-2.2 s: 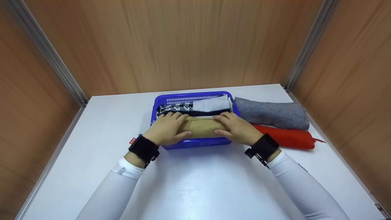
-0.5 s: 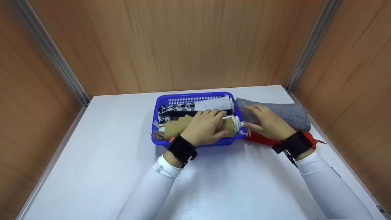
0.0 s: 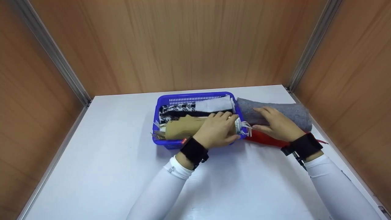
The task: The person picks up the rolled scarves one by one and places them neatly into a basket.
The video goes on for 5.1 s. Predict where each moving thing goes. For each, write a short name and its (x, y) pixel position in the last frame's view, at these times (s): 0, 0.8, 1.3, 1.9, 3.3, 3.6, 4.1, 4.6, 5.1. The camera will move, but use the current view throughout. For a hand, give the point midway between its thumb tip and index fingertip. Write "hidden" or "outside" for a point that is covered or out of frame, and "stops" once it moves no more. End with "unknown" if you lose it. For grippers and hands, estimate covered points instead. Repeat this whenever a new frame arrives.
left hand: (236, 126) (247, 132) (255, 135) (260, 140) (267, 150) (269, 151) (266, 150) (264, 149) (262, 145)
right hand: (250, 119) (262, 124) (269, 127) (277, 133) (283, 139) (283, 140) (284, 142) (285, 143) (285, 144)

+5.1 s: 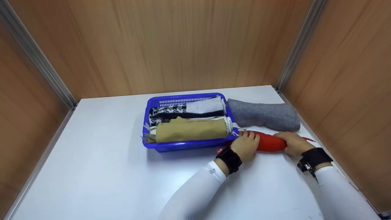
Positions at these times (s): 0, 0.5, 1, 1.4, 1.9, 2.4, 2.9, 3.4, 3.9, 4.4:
left hand: (253, 145) (250, 142) (250, 144) (250, 150) (251, 147) (253, 145) (255, 144) (254, 142) (255, 139) (256, 135)
right hand: (276, 144) (275, 144) (275, 144) (275, 144) (278, 147) (279, 144) (279, 141) (279, 138) (279, 135) (280, 131)

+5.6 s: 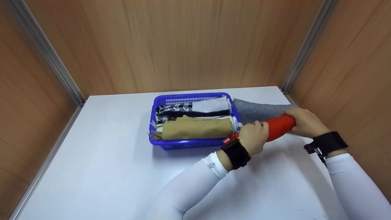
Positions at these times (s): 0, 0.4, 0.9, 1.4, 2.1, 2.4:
rolled red scarf: (272, 129) (269, 125) (267, 121) (264, 117) (256, 112) (251, 110)
left hand: (259, 132) (257, 129) (254, 126) (250, 123) (241, 118) (236, 116)
right hand: (282, 124) (280, 120) (280, 116) (277, 112) (272, 108) (267, 106)

